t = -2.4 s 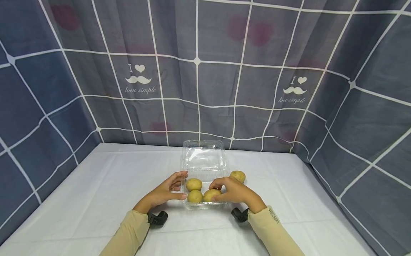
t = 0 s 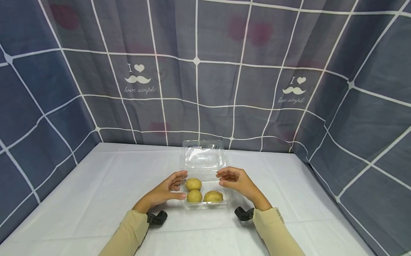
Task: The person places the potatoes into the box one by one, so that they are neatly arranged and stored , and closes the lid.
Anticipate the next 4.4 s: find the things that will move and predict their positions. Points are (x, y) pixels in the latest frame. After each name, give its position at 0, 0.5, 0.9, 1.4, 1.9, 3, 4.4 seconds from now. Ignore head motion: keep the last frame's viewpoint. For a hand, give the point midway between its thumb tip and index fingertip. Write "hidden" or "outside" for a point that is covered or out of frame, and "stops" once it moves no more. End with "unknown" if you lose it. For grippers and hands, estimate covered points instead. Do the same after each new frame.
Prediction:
right hand: (217, 180) (227, 173) (233, 170) (238, 169) (237, 176) (237, 177) (231, 172)

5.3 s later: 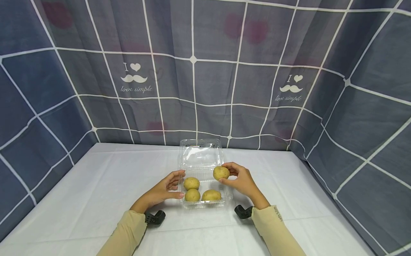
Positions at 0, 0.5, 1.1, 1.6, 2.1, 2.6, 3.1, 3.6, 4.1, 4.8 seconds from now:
round yellow potato: (221, 173) (219, 174) (215, 177) (211, 178) (210, 180) stops
right hand: (219, 175) (217, 176) (212, 178) (209, 180) (206, 182) stops

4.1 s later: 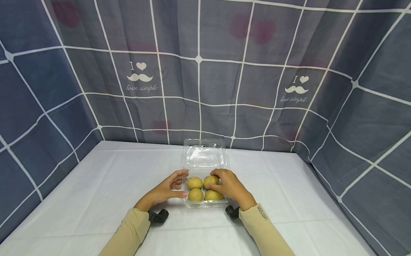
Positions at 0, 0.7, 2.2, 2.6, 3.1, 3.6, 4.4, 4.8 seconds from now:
right hand: (207, 183) (209, 182) (229, 169) (231, 170) (227, 172) stops

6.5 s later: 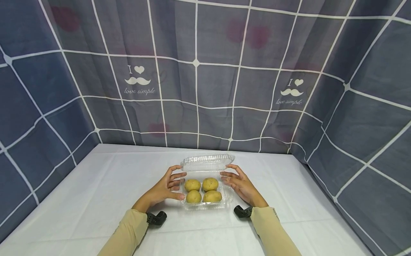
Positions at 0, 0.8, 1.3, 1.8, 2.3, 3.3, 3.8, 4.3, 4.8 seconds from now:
right hand: (225, 174) (230, 169) (228, 171) (227, 174) (225, 177) (226, 185) stops

